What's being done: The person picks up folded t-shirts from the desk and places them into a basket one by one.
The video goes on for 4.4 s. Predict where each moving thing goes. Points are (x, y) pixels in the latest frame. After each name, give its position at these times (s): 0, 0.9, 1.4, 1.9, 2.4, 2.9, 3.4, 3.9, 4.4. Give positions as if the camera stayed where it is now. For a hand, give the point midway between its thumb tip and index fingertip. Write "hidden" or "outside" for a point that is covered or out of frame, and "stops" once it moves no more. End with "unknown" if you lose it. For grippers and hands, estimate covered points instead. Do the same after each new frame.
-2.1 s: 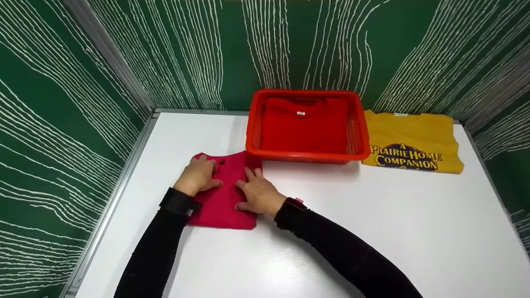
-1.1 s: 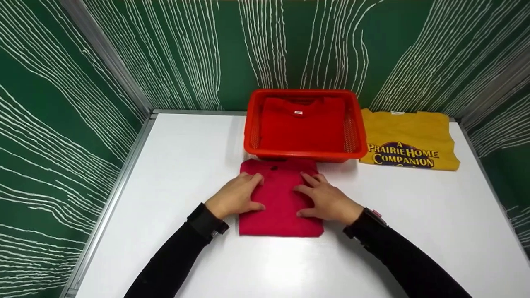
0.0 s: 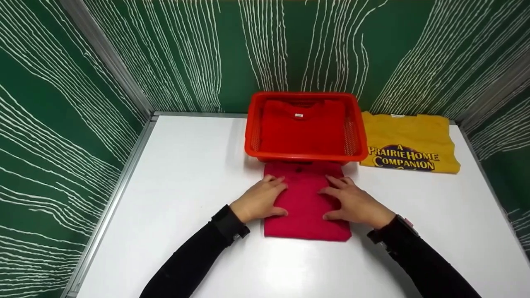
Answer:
folded magenta t-shirt: (306, 201) (305, 201) (306, 201) (306, 200) (307, 199) (307, 190) (308, 180) (310, 160) (308, 143)
left hand: (298, 199) (283, 171) (286, 172) (286, 168) (283, 168) (282, 162) (282, 156) (284, 142) (284, 121)
right hand: (331, 204) (347, 175) (344, 173) (348, 173) (351, 173) (353, 168) (356, 156) (364, 143) (363, 121)

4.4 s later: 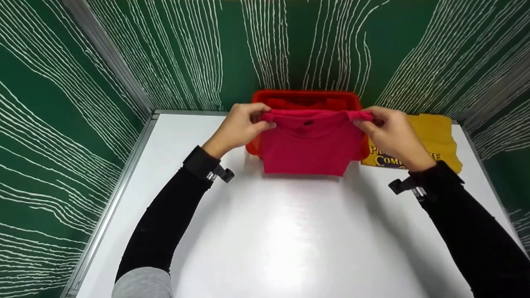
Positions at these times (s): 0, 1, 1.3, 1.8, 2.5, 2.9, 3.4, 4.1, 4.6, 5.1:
folded magenta t-shirt: (310, 142) (307, 135) (308, 138) (306, 132) (305, 128) stops
left hand: (286, 120) (287, 101) (286, 109) (286, 110) (286, 104) (286, 101) (286, 96) (289, 105) (296, 110) (296, 112)
right hand: (365, 120) (352, 104) (347, 113) (345, 116) (346, 107) (345, 103) (346, 98) (338, 108) (336, 108) (333, 110)

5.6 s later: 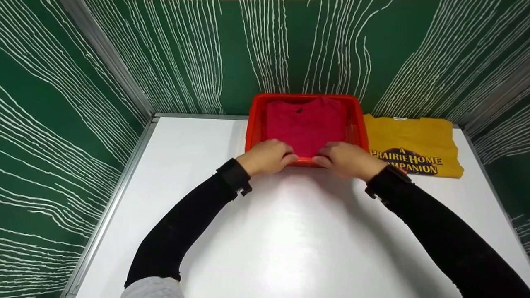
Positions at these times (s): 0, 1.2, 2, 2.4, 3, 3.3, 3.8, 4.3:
folded yellow printed t-shirt: (412, 147) (412, 147) (412, 147) (412, 147) (412, 149) (413, 154) (415, 166) (413, 178)
left hand: (302, 161) (303, 157) (312, 175) (311, 193) (311, 196) (312, 197) (317, 195) (354, 189)
right hand: (326, 158) (328, 160) (370, 134) (407, 137) (421, 149) (422, 156) (424, 168) (424, 180)

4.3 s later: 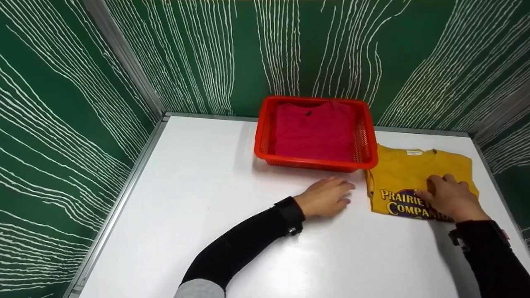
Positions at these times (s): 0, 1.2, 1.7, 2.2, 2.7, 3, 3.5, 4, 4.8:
folded yellow printed t-shirt: (422, 184) (420, 193) (413, 206) (398, 211) (375, 211) (360, 210) (339, 210) (322, 208) (310, 208)
left hand: (362, 193) (393, 203) (389, 220) (372, 228) (348, 216) (332, 208) (314, 202) (301, 198) (290, 190)
right hand: (433, 186) (435, 183) (427, 194) (412, 197) (388, 198) (374, 199) (357, 199) (341, 199) (342, 191)

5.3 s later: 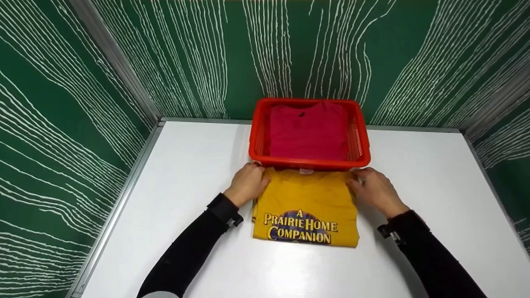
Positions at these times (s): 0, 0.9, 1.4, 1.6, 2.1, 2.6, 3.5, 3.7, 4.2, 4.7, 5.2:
folded yellow printed t-shirt: (306, 207) (306, 208) (306, 207) (307, 203) (311, 188) (312, 168) (312, 142) (311, 141) (310, 141) (309, 141) (308, 137)
left hand: (276, 175) (282, 175) (279, 176) (280, 170) (281, 159) (278, 147) (281, 109) (282, 107) (281, 113) stops
right hand: (358, 175) (353, 174) (357, 179) (360, 174) (368, 162) (377, 152) (368, 109) (364, 106) (358, 113) (355, 115) (354, 113)

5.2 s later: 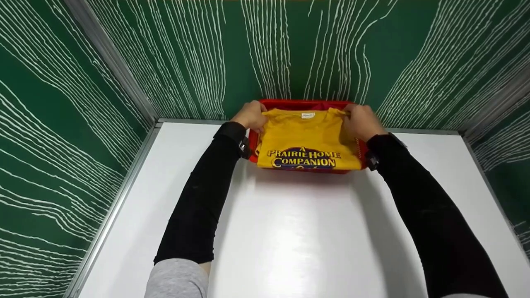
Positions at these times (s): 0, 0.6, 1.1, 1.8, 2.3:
left hand: (278, 115) (277, 113) (277, 104) (289, 118) (293, 123)
right hand: (353, 115) (354, 110) (354, 107) (341, 120) (340, 120)

